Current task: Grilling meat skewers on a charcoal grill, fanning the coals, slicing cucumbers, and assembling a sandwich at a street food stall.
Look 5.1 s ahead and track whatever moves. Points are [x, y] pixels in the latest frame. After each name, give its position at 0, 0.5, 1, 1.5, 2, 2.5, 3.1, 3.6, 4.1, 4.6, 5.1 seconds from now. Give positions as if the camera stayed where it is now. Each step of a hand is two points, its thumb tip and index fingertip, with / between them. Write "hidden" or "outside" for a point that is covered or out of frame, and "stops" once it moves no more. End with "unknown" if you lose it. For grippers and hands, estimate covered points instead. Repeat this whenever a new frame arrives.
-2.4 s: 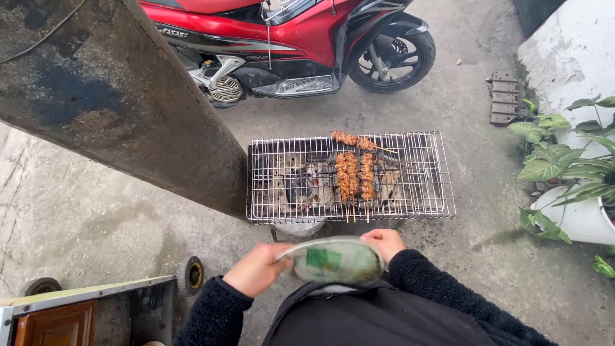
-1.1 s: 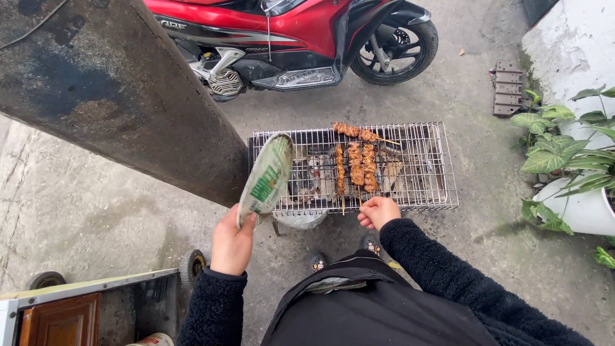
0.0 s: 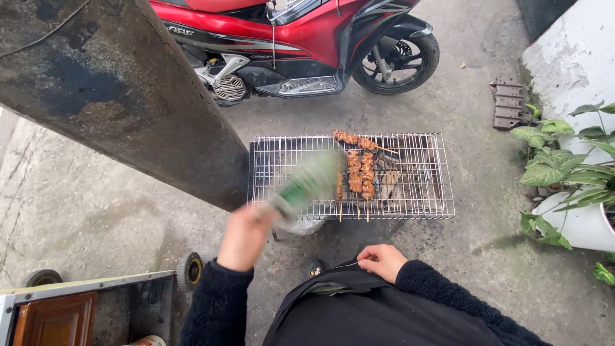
green and white hand fan: [309, 185] [502, 98] [467, 132] [434, 166] [457, 141] [444, 149] [428, 165] [457, 117] [418, 215] [450, 113] [417, 187]
left hand: [272, 213]/[283, 222] [353, 234]/[355, 228] [330, 223]/[332, 223] [338, 217]/[338, 215] [339, 219]/[339, 216] [340, 219]/[340, 216] [341, 219]/[344, 216] [343, 223]/[341, 222] [351, 247]/[349, 244] [359, 263]/[358, 284] [355, 292]/[340, 311]
right hand: [360, 263]/[359, 263] [496, 137]/[489, 154] [462, 204]/[445, 191] [485, 177]/[466, 168] [500, 174]/[490, 166] [493, 166]/[483, 168] [483, 174]/[474, 176] [485, 157]/[480, 149] [470, 191]/[445, 189] [479, 165]/[469, 161] [475, 172]/[458, 164]

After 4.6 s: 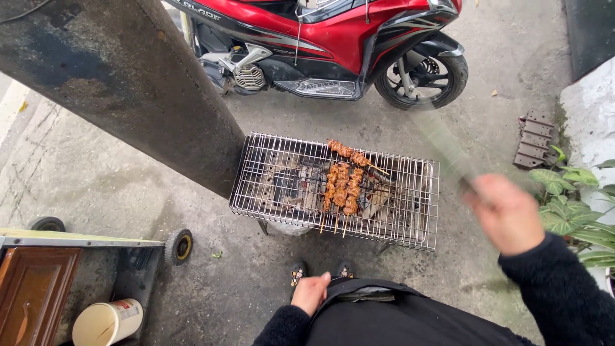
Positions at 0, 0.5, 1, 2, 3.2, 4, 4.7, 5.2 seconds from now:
green and white hand fan: [442, 144] [394, 214] [376, 192] [224, 180] [254, 188] [269, 183] [325, 256] [290, 235]
meat skewer: [350, 154] [350, 154] [350, 154] [355, 154] [365, 162] [360, 157] stops
left hand: [329, 276]/[323, 296] [320, 303]/[299, 319] [243, 305]/[239, 319] [228, 233]/[234, 220] [246, 231]/[250, 229] [257, 223]/[261, 217] [266, 250]/[288, 237] [244, 251]/[258, 240]
right hand: [460, 204]/[452, 197] [455, 210]/[440, 199] [411, 221]/[407, 216] [387, 172]/[389, 169] [399, 176]/[401, 177] [394, 174]/[397, 175] [374, 250]/[370, 251] [348, 235]/[348, 235]

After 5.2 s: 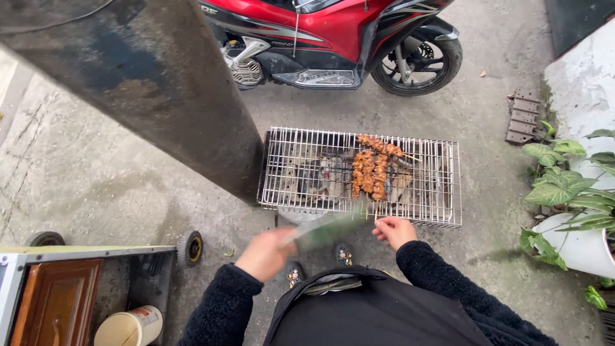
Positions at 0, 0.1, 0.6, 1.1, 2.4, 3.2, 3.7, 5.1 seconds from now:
green and white hand fan: [329, 229] [330, 238] [322, 223] [295, 184] [319, 222] [266, 155] [329, 266] [289, 203]
left hand: [286, 248]/[298, 237] [283, 246]/[292, 235] [285, 248]/[292, 237] [281, 228]/[284, 215] [278, 242]/[284, 234] [262, 202]/[264, 192] [287, 244]/[292, 237] [273, 242]/[273, 230]
right hand: [376, 223]/[375, 224] [375, 222]/[375, 223] [379, 216]/[381, 216] [383, 217]/[384, 215] [363, 215]/[368, 215] [367, 215]/[370, 218] [366, 241]/[366, 244] [360, 210]/[360, 209]

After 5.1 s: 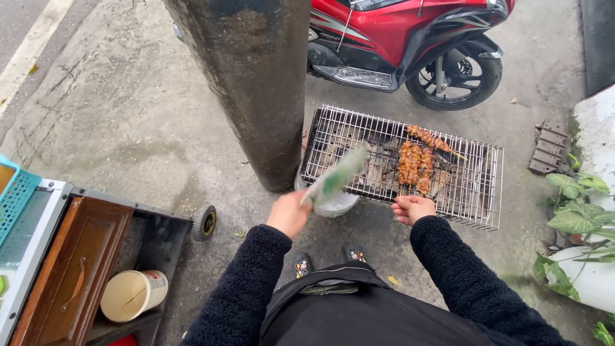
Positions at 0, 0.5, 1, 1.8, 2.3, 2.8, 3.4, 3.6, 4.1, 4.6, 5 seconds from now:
green and white hand fan: [337, 177] [322, 176] [318, 183] [325, 147] [343, 145] [407, 146] [533, 151] [497, 195] [478, 221] [540, 143] [514, 169]
left hand: [316, 212]/[315, 202] [301, 208]/[299, 196] [297, 214]/[298, 204] [311, 187]/[310, 173] [317, 173]/[317, 160] [396, 192]/[392, 187] [384, 211]/[383, 211] stops
right hand: [398, 199]/[397, 199] [394, 200]/[397, 202] [394, 203]/[397, 204] [393, 198]/[394, 199] [394, 202]/[391, 206] [433, 167]/[426, 158] [556, 214]/[537, 198] [563, 211]/[545, 202] [544, 221]/[523, 208] [558, 194]/[543, 180] [545, 209]/[531, 198]

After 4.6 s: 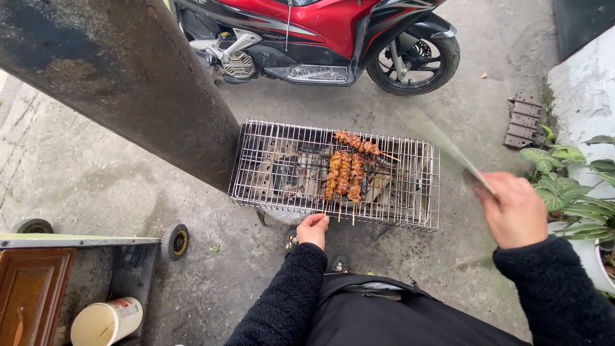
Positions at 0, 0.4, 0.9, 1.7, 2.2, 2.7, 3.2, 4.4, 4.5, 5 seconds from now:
green and white hand fan: [444, 144] [423, 174] [399, 207] [403, 202] [406, 199] [416, 183] [426, 167] [336, 233] [289, 182] [309, 190]
left hand: [327, 217]/[325, 216] [327, 217]/[325, 216] [327, 220]/[325, 218] [326, 217]/[326, 215] [328, 216]/[329, 216] [327, 216]/[327, 216] [348, 246]/[346, 243] [285, 239]/[297, 231] [258, 226]/[262, 232] [278, 218]/[285, 209]
right hand: [465, 198]/[451, 184] [456, 215]/[443, 204] [458, 215]/[444, 203] [457, 223]/[444, 209] [461, 214]/[450, 204] [454, 225]/[440, 212] [472, 196]/[462, 185] [391, 161]/[393, 163] [394, 171]/[394, 173] [386, 174]/[385, 176]

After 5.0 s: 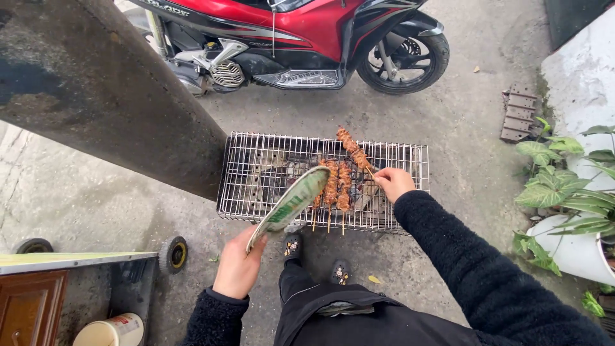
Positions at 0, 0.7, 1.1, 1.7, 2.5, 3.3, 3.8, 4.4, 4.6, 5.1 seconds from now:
green and white hand fan: [293, 202] [262, 190] [358, 266] [345, 245] [275, 206] [241, 186] [285, 252] [294, 262] [281, 229] [250, 189]
meat skewer: [355, 151] [342, 151] stops
left hand: [262, 233]/[270, 222] [248, 232]/[254, 226] [309, 277]/[330, 265] [294, 261]/[319, 243] [230, 251]/[258, 232] [217, 230]/[231, 223] [230, 246]/[245, 248] [247, 249]/[261, 239] [242, 249]/[253, 237] [229, 231]/[240, 220]
right hand: [376, 178]/[375, 180] [373, 169]/[373, 170] [386, 196]/[385, 196] [407, 270]/[403, 265] [352, 254]/[348, 254] [327, 228]/[326, 232] [331, 230]/[329, 232] [343, 232]/[346, 231] [340, 228]/[344, 228] [349, 226]/[347, 227]

